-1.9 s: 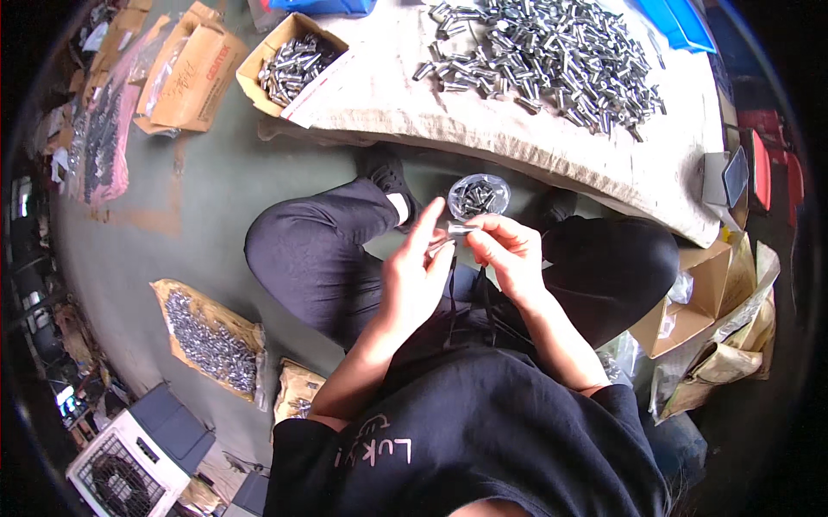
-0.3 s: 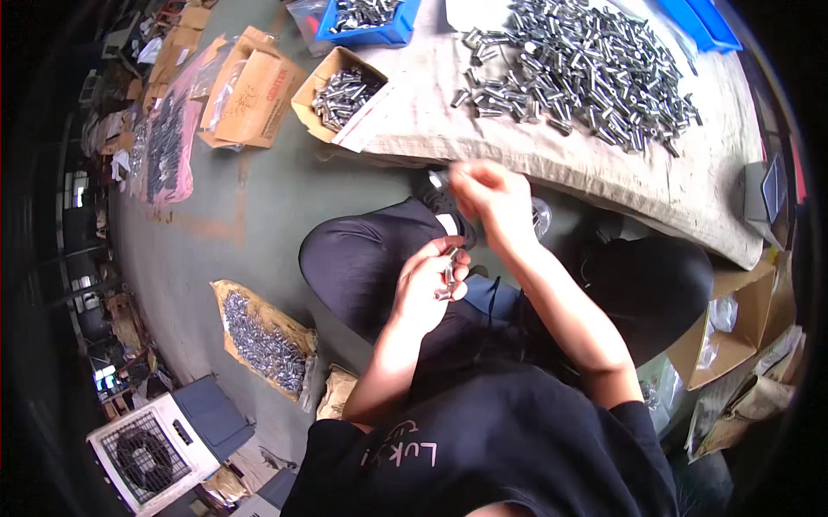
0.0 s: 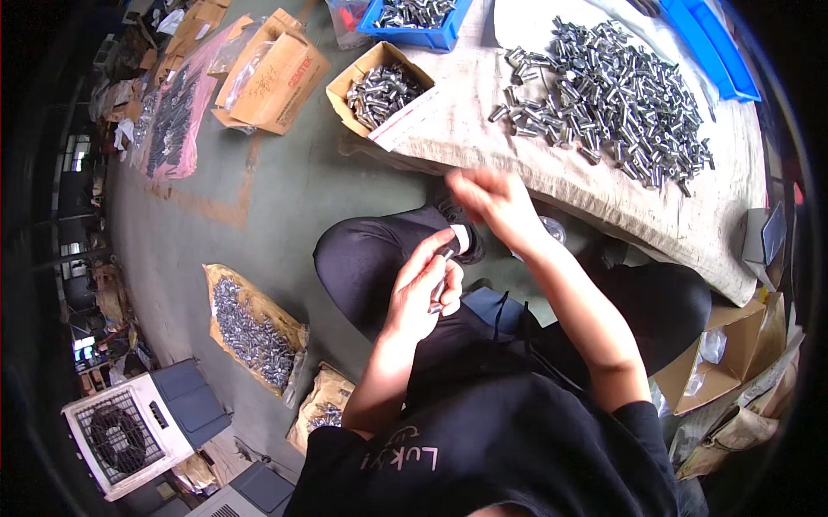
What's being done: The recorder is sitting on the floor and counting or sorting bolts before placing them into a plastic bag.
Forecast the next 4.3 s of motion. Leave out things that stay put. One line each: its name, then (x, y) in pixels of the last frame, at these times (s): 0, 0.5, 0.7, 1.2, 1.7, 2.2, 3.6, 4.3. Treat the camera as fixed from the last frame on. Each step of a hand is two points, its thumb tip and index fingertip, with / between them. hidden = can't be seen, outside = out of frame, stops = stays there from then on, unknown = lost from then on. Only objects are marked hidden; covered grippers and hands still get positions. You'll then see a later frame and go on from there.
shiny steel bolt: (445, 255) (512, 252) (519, 256) (519, 258) (518, 260) (493, 268) (511, 254) (540, 282)
shiny steel bolt: (437, 292) (479, 282) (481, 299) (479, 267) (480, 266) (480, 297) hidden (503, 286)
left hand: (440, 253)/(452, 233) (474, 242)/(503, 241) (492, 250)/(502, 246) (504, 264)/(500, 233) (503, 271)/(501, 233) (481, 243)/(488, 217) (487, 263)/(493, 234) (495, 261)/(481, 201)
right hand: (453, 188)/(449, 186) (526, 257)/(518, 245) (529, 265)/(526, 245) (530, 268)/(525, 245) (531, 269)/(528, 248) (501, 279)/(503, 275) (529, 258)/(517, 240) (547, 250)/(536, 247)

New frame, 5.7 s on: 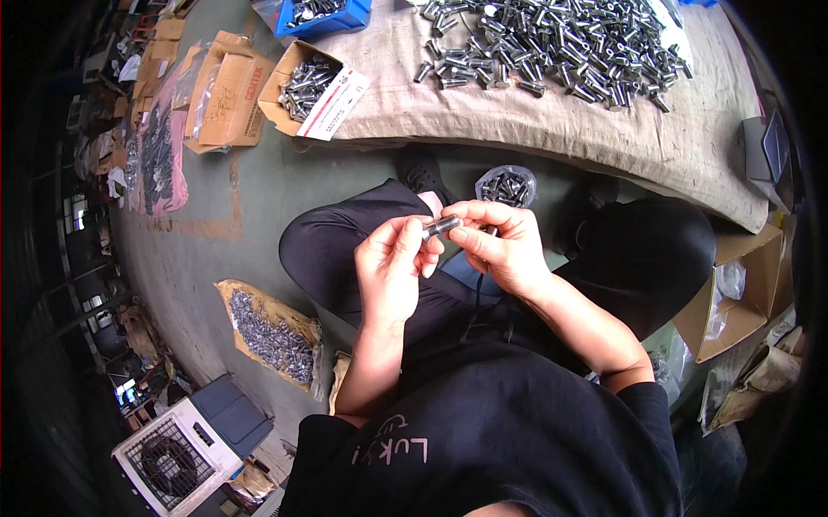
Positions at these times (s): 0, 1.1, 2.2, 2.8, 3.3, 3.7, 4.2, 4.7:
handful of steel bolts: hidden hidden (503, 28) (529, 39) (506, 6) (531, 10) (507, 20) (461, 153)
left hand: (412, 222)/(430, 219) (396, 150)/(396, 144) (542, 68)/(520, 3) (535, 43)/(531, 19) (521, 4)/outside outside outside (439, 116)/(485, 113)
right hand: (455, 230)/(446, 213) (544, 162)/(541, 151) (539, 213)/(534, 206) (527, 208)/(522, 201) (533, 209)/(525, 200) (533, 199)/(529, 193) (532, 190)/(526, 181) (504, 136)/(495, 144)

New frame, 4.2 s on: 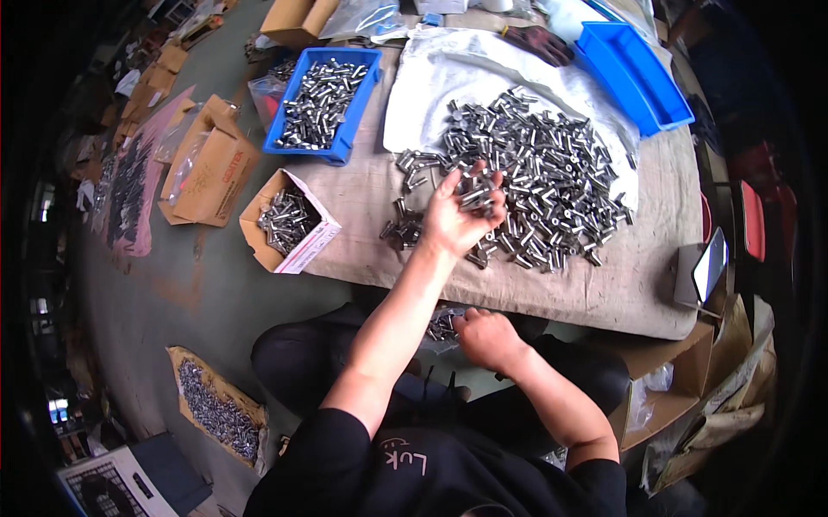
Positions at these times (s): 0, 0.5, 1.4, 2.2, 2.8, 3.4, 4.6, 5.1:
handful of steel bolts: (475, 191) (415, 327) (400, 367) (403, 383) (397, 384) (403, 389) (415, 390) (411, 395)
left hand: (457, 168)/(482, 161) (401, 298)/(438, 296) (383, 349)/(409, 328) (382, 353)/(416, 345) (395, 387)/(401, 358) (384, 387)/(410, 360) (416, 388)/(419, 358) (417, 392)/(428, 353)
right hand: (470, 336)/(466, 328) (450, 318)/(443, 316) (421, 368)/(411, 345) (424, 382)/(420, 370) (411, 394)/(411, 383) (418, 390)/(416, 379) (415, 391)/(416, 380) (412, 394)/(422, 384)

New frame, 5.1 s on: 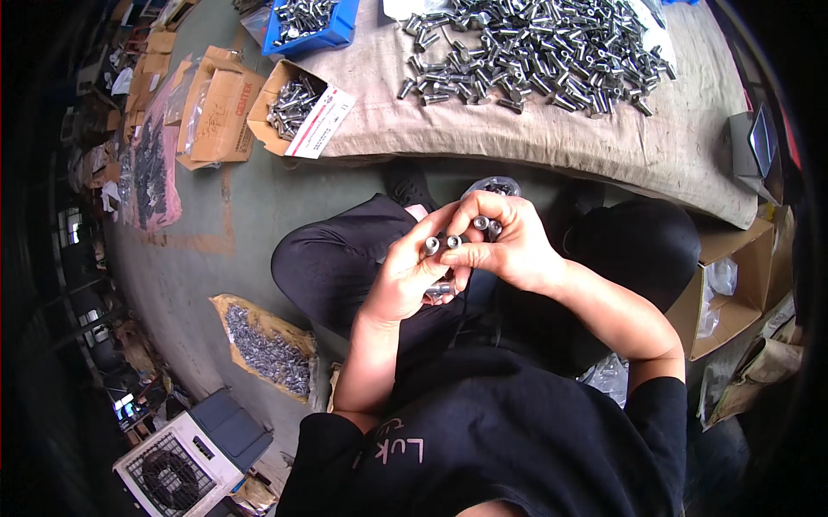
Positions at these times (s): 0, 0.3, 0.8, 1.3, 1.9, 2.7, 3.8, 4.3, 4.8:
handful of steel bolts: (448, 257) (447, 256) (430, 260) (304, 73) (425, 174) (442, 193) (427, 214) (419, 224) (420, 223)
left hand: (453, 247)/(463, 204) (450, 250)/(466, 205) (435, 257)/(438, 250) (299, 54)/(313, 53) (439, 153)/(434, 111) (448, 191)/(441, 158) (395, 181)/(421, 152) (392, 209)/(407, 195) (429, 223)/(423, 204)
right hand: (447, 253)/(459, 238) (443, 254)/(460, 238) (426, 261)/(442, 246) (454, 199)/(460, 204) (453, 176)/(449, 144) (448, 200)/(451, 187) (438, 238)/(428, 214) (437, 231)/(439, 219) (432, 239)/(443, 219)

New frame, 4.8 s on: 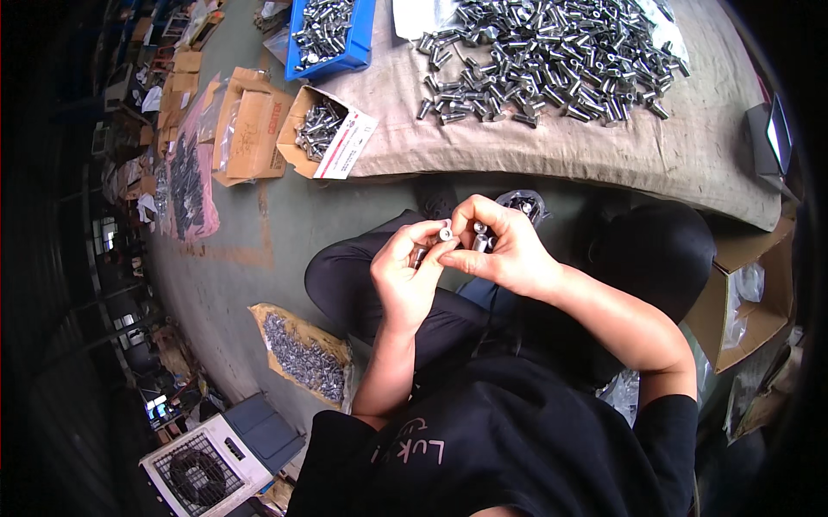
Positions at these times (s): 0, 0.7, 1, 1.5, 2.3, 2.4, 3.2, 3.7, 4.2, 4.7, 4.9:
handful of steel bolts: (437, 243) (437, 249) (450, 248) (450, 240) (475, 234) (463, 232) (484, 245) (441, 250) (430, 251) (426, 255) (423, 270)
left hand: (447, 242)/(441, 225) (424, 244)/(440, 207) (429, 235)/(435, 204) (422, 267)/(428, 212) (448, 244)/(438, 214) (447, 246)/(434, 214) (474, 217)/(491, 221) (432, 240)/(449, 231) (436, 252)/(430, 220) (429, 253)/(427, 224) (421, 248)/(428, 221)
right hand: (447, 259)/(457, 240) (460, 240)/(467, 236) (448, 261)/(438, 238) (457, 236)/(453, 228) (457, 249)/(452, 231) (444, 245)/(443, 231) (472, 222)/(477, 215) (472, 233)/(463, 211) (467, 238)/(455, 216) (462, 248)/(451, 227) (466, 241)/(456, 222)

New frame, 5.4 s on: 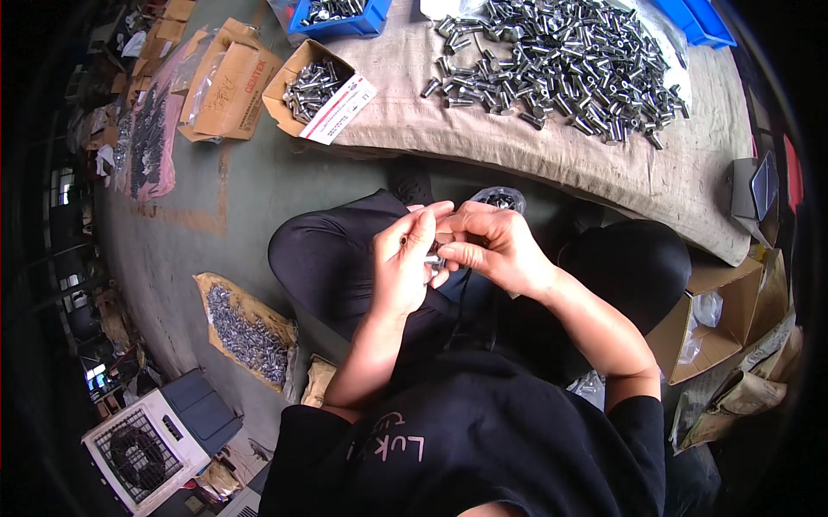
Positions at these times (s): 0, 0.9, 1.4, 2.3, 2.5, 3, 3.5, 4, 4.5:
handful of steel bolts: (433, 257) (440, 249) (446, 255) (434, 245) (429, 246) (426, 237) stops
left hand: (423, 211)/(449, 209) (458, 249)/(459, 214) (460, 236)/(463, 235) (450, 241)/(446, 222) (447, 242)/(442, 221) (442, 236)/(433, 209) (432, 228)/(436, 212) (440, 232)/(435, 215) (430, 228)/(433, 210)
right hand: (445, 250)/(438, 235) (458, 229)/(466, 226) (487, 189)/(475, 167) (473, 200)/(463, 208) (469, 210)/(460, 212) (469, 223)/(457, 205) (482, 211)/(472, 194) (457, 225)/(457, 233) (462, 224)/(460, 205)

